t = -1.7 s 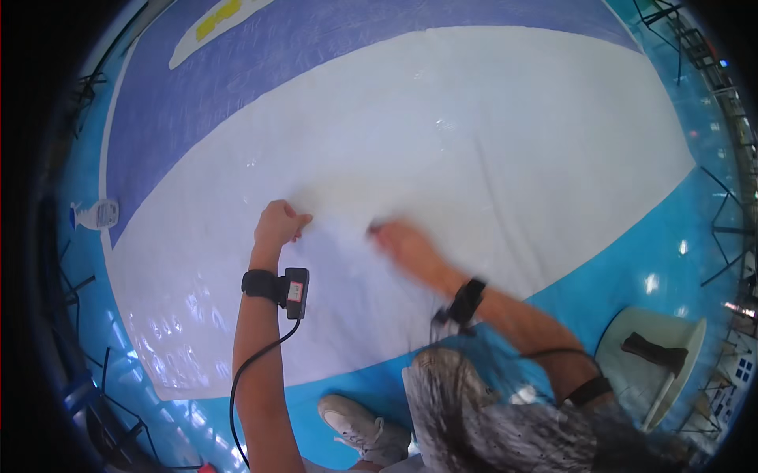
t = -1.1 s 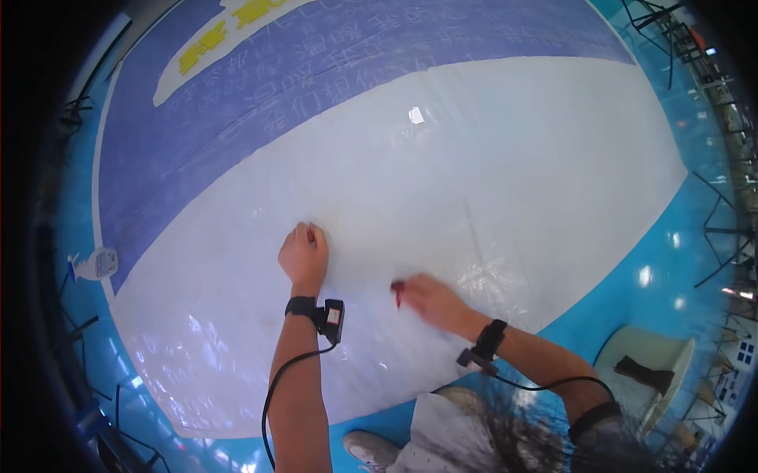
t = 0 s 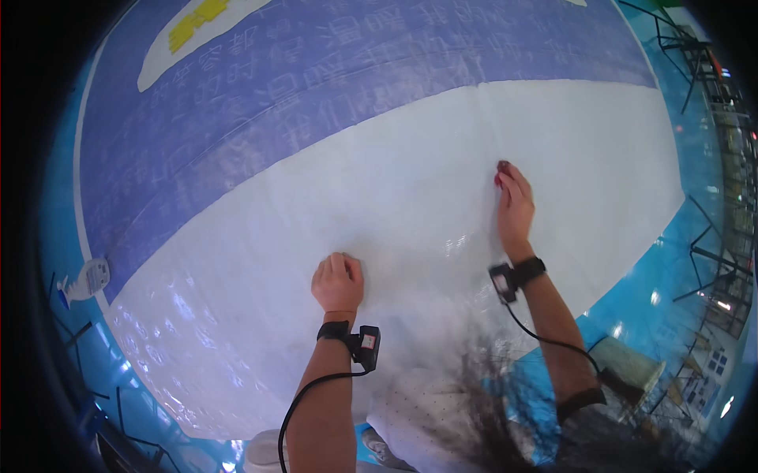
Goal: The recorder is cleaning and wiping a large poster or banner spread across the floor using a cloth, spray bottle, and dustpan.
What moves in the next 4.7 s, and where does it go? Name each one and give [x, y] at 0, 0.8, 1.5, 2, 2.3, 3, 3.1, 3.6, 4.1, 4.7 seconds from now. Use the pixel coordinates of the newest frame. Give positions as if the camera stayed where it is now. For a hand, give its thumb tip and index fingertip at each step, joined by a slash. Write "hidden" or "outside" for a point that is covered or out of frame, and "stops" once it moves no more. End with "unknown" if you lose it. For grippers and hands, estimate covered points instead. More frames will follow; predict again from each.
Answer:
small red cloth: [502, 171] [467, 151] [349, 181] [417, 131] [386, 243] [508, 164] [467, 209] [411, 194] [434, 218] [393, 364]
left hand: [345, 257]/[345, 268] [330, 259]/[330, 271] [327, 269]/[329, 278] [343, 262]/[343, 270] [342, 263]/[343, 271] [345, 250]/[345, 261] [339, 254]/[339, 263] [332, 251]/[332, 260] [334, 245]/[332, 255] [274, 348]/[272, 348]
right hand: [510, 183]/[504, 170] [452, 173]/[449, 154] [371, 201]/[353, 179] [427, 150]/[416, 130] [405, 264]/[390, 247] [509, 197]/[500, 175] [479, 233]/[469, 211] [426, 222]/[410, 199] [450, 242]/[432, 226] [407, 370]/[391, 366]

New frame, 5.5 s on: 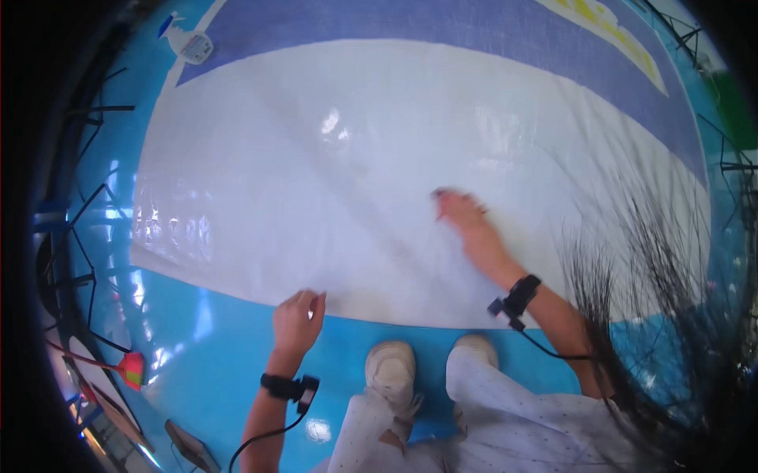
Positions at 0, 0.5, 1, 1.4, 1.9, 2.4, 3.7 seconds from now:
small red cloth: [443, 197] [422, 144] [376, 195] [442, 167] [438, 230] [461, 212] [443, 294]
left hand: [323, 295]/[315, 305] [285, 306]/[280, 319] [277, 351]/[278, 363] [295, 308]/[272, 288] [303, 297]/[274, 268] stops
right hand: [458, 220]/[443, 203] [445, 171]/[420, 157] [398, 212]/[381, 201] [456, 184]/[442, 175] [456, 244]/[443, 229] [468, 234]/[457, 224] [467, 311]/[447, 303]

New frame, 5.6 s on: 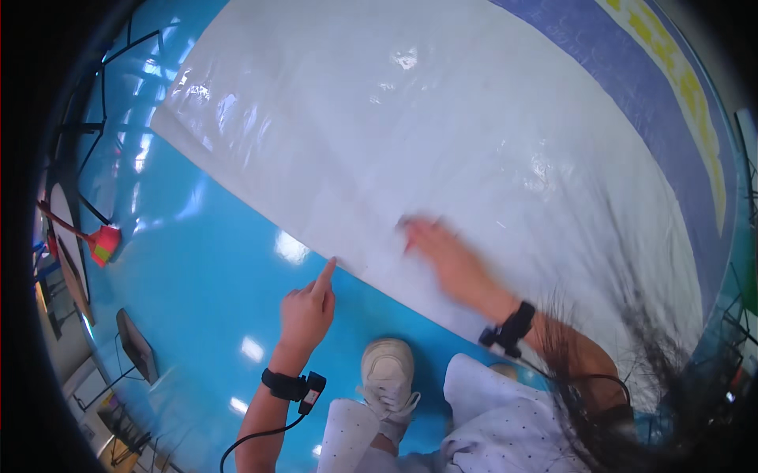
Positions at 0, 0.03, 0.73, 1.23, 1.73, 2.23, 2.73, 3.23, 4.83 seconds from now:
small red cloth: [410, 227] [391, 258] [419, 128] [414, 97] [347, 240] [330, 186] [370, 252] [355, 264] [387, 193]
left hand: [329, 288]/[334, 258] [327, 288]/[332, 257] [308, 277]/[318, 243] [316, 280]/[325, 244] [306, 286]/[313, 249] [299, 277]/[294, 240] [275, 285]/[271, 260] [281, 294]/[280, 273] [290, 299]/[294, 264]
right hand: [430, 251]/[415, 237] [408, 277]/[392, 265] [449, 150]/[420, 136] [437, 123]/[417, 101] [373, 256]/[353, 245] [352, 194]/[336, 191] [399, 239]/[367, 250] [386, 261]/[358, 269] [438, 207]/[392, 201]

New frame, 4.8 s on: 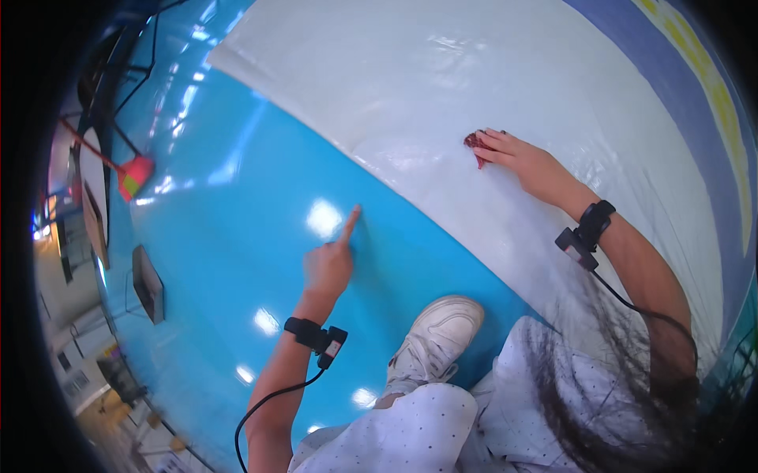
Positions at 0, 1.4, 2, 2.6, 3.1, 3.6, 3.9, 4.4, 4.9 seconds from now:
small red cloth: [477, 143] [652, 107] [643, 84] [562, 9] [555, 3] [631, 62] [546, 18] [555, 57] [553, 55]
left hand: [341, 250]/[356, 208] [427, 70]/[408, 32] [434, 85]/[408, 41] [435, 85]/[409, 40] [438, 84]/[410, 37] [442, 87]/[412, 39] [445, 84]/[415, 36] [448, 76]/[422, 38] [439, 75]/[420, 42]
right hand: [527, 166]/[482, 151] [583, 135]/[594, 114] [584, 111]/[607, 100] [524, 54]/[546, 40] [516, 45]/[543, 32] [581, 83]/[614, 85] [504, 78]/[537, 59] [525, 117]/[538, 102] [528, 83]/[531, 86]

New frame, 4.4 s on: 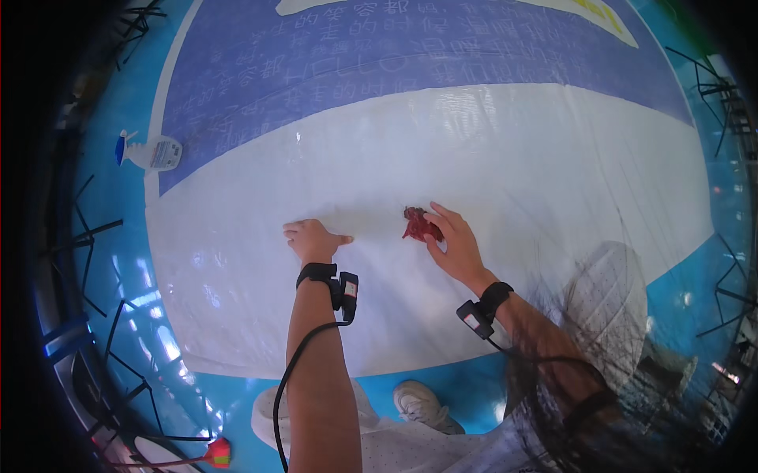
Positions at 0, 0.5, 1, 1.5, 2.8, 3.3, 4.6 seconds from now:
small red cloth: [420, 225] [407, 210] stops
left hand: [351, 241]/[302, 226] [343, 243]/[305, 229] [346, 238]/[300, 223] [419, 236]/[407, 225] [479, 257]/[478, 252] [357, 338]/[362, 333] outside
right hand: [429, 238]/[427, 219] [407, 208]/[410, 206] [452, 185]/[454, 186] [495, 215]/[498, 216] [484, 251]/[483, 245] [364, 335]/[356, 329] [335, 161]/[330, 154]

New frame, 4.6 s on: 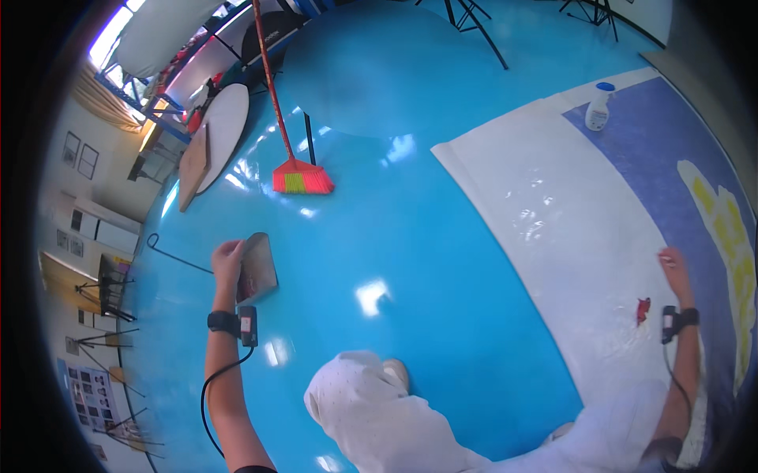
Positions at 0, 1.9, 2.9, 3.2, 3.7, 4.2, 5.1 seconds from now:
small red cloth: [643, 311] [643, 311] [643, 311] [643, 311] [643, 311] [659, 302] [677, 240]
left hand: [245, 240]/[244, 242] [247, 291]/[248, 290] [281, 300]/[280, 284] [298, 246]/[300, 229] [384, 147]/[386, 136] [504, 217]/[511, 211] [533, 229]/[522, 192]

